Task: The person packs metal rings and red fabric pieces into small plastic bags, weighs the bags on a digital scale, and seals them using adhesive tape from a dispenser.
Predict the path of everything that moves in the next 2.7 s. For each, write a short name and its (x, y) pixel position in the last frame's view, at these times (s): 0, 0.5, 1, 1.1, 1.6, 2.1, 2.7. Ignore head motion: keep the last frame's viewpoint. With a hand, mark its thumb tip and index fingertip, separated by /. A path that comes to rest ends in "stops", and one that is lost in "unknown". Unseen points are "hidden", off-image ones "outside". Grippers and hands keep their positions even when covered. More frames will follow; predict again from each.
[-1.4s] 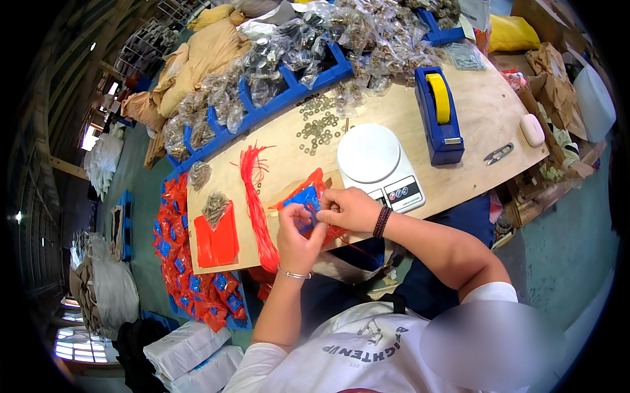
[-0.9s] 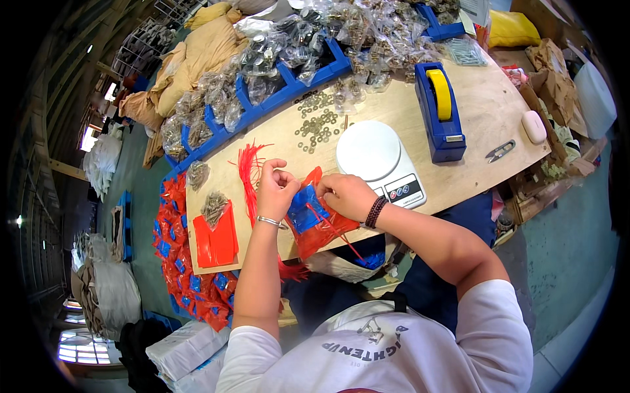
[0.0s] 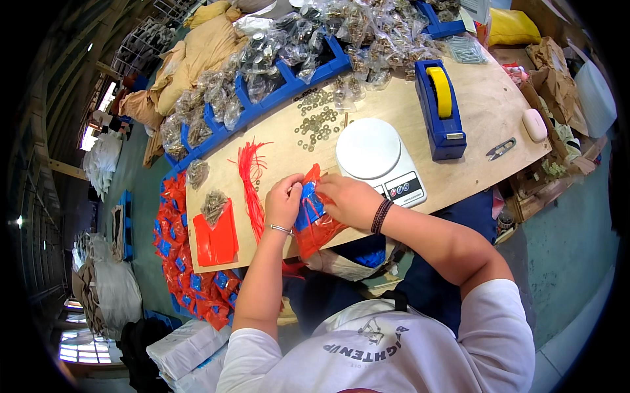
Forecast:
left hand: (296, 183)/(299, 178) (318, 179)/(316, 182) (315, 176)/(313, 180) (315, 176)/(313, 179) (321, 182)/(318, 180) stops
right hand: (328, 208)/(324, 191) (332, 234)/(320, 193) stops

